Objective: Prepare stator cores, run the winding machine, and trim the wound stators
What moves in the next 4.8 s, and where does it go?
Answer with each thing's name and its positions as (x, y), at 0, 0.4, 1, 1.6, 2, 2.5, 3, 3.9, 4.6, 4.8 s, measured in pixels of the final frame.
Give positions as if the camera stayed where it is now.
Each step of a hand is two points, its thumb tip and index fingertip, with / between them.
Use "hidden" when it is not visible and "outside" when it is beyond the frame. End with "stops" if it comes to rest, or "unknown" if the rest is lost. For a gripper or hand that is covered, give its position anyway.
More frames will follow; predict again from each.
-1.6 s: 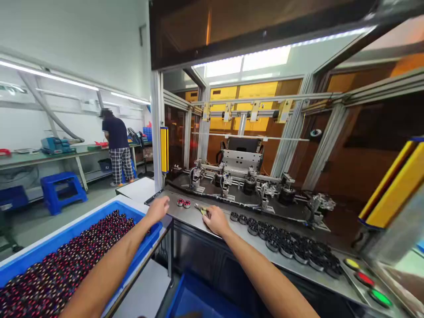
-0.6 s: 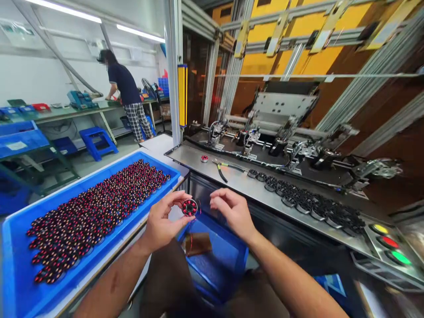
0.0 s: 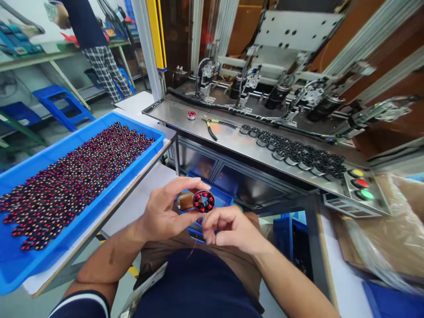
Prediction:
red-wound stator: (203, 201) (204, 196) (208, 201) (217, 204) (216, 202) (212, 209) (212, 209) (205, 205) (208, 207) (209, 209)
left hand: (202, 213)/(198, 180) (204, 207)/(199, 170) (212, 218)/(207, 176) (212, 218)/(214, 181) (219, 223)/(220, 192) (219, 216)/(219, 198) (217, 217)/(218, 197) (211, 215)/(209, 194) (211, 216)/(213, 195) (211, 215)/(216, 197)
right hand: (217, 241)/(209, 230) (203, 233)/(203, 233) (218, 217)/(226, 232) (226, 202)/(231, 215) (230, 210)/(231, 220) (228, 204)/(227, 212) (222, 210)/(225, 206) (237, 195)/(225, 196) (222, 206)/(221, 215) (229, 206)/(227, 216)

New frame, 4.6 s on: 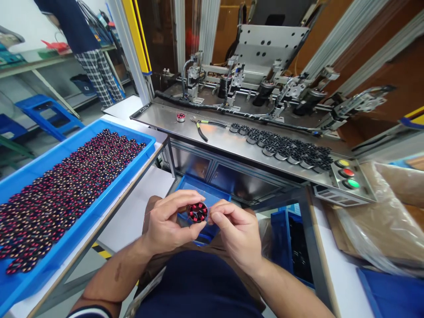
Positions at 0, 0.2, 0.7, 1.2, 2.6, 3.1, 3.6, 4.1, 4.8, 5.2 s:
red-wound stator: (198, 212) (199, 213) (198, 213) (201, 213) (211, 211) (211, 204) (211, 217) (209, 214) (207, 217) (212, 219)
left hand: (203, 220)/(202, 199) (203, 219)/(205, 201) (203, 222)/(206, 201) (207, 223)/(208, 199) (219, 234)/(213, 191) (198, 213)/(212, 200) (208, 220)/(213, 211) (214, 229)/(201, 203) (206, 224)/(202, 203) (191, 219)/(208, 202)
right hand: (212, 210)/(212, 218) (218, 209)/(217, 220) (214, 214)/(210, 220) (213, 225)/(218, 206) (225, 210)/(222, 216) (227, 202)/(223, 210) (225, 216)/(221, 220) (220, 206)/(218, 221) (216, 202)/(216, 219) (226, 213)/(222, 219)

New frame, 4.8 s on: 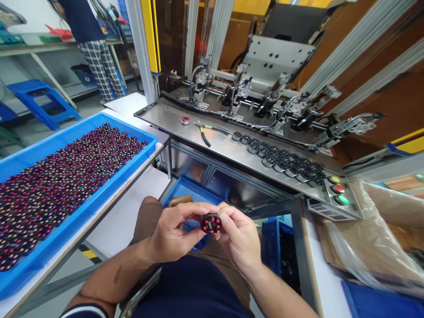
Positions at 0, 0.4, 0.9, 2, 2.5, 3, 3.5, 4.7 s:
left hand: (208, 230)/(208, 210) (198, 225)/(212, 208) (214, 229)/(218, 212) (210, 232)/(209, 205) (208, 233)/(212, 211) (207, 204)/(223, 245) (210, 196)/(226, 227) (219, 234)/(219, 198)
right hand: (221, 209)/(218, 226) (230, 221)/(228, 227) (231, 235)/(252, 201) (220, 213)/(217, 225) (221, 214)/(216, 224) (228, 229)/(222, 233) (234, 216)/(228, 226) (236, 207)/(232, 219)

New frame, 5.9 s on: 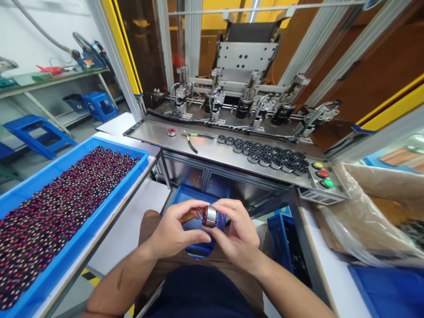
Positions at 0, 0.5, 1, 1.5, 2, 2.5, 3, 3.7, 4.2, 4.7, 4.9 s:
red-wound stator: (209, 216) (202, 214) (201, 217) (196, 231) (171, 213) (151, 207) (143, 206) (159, 208) (166, 201) (173, 205) (174, 204)
green and black cutting pliers: (190, 139) (190, 139) (190, 139) (190, 139) (190, 139) (190, 139) (192, 141) (193, 233) stops
left hand: (208, 236)/(208, 205) (205, 228)/(203, 202) (201, 222)/(209, 210) (196, 238)/(204, 224) (173, 221)/(175, 207) (155, 215)/(153, 200) (150, 213)/(143, 197) (164, 216)/(157, 197) (176, 210)/(171, 192) (178, 214)/(174, 195) (178, 214)/(175, 195)
right hand: (209, 221)/(212, 208) (216, 217)/(216, 226) (216, 219)/(216, 222) (220, 213)/(221, 213) (180, 228)/(182, 216) (183, 161)/(185, 159) (192, 146)/(194, 139) (192, 242)/(188, 234) (201, 251)/(192, 220) (199, 246)/(185, 216) (199, 245)/(186, 216)

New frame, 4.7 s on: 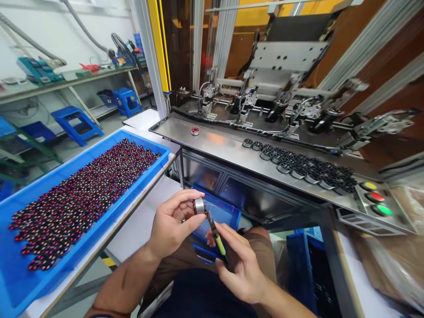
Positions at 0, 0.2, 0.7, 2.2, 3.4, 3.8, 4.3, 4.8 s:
red-wound stator: (199, 207) (200, 205) (200, 212) (201, 220) (203, 218) (204, 218) (201, 215) (166, 213)
green and black cutting pliers: (217, 238) (218, 238) (218, 241) (226, 232) (224, 246) (225, 245) (238, 232) (226, 140)
left hand: (204, 216)/(201, 196) (204, 216)/(201, 197) (200, 214)/(203, 206) (201, 228)/(200, 207) (199, 225)/(201, 213) (200, 225)/(203, 214) (199, 223)/(203, 214) (153, 219)/(168, 187)
right hand: (221, 254)/(210, 220) (221, 252)/(211, 220) (221, 257)/(213, 221) (234, 242)/(222, 227) (233, 283)/(219, 233) (230, 269)/(217, 230) (240, 257)/(232, 221) (227, 152)/(225, 137)

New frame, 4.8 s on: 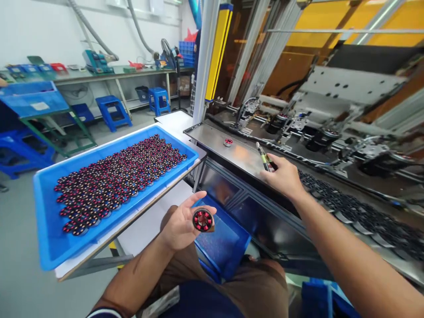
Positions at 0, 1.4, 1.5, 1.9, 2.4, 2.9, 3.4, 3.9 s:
red-wound stator: (203, 220) (72, 241) (71, 242) hidden hidden hidden hidden hidden
red-wound stator: (228, 142) (228, 142) (228, 142) (228, 142) (227, 143) (230, 146) (237, 213) (255, 238)
green and black cutting pliers: (265, 159) (252, 158) (251, 158) (256, 157) (256, 158) (255, 158) (266, 161) (266, 161)
left hand: (193, 223)/(204, 194) (72, 243)/(83, 240) (71, 246)/(82, 242) (134, 168)/(140, 159) (230, 141)/(230, 137) (243, 151)/(235, 130) (241, 223)/(238, 194) (264, 258)/(259, 208)

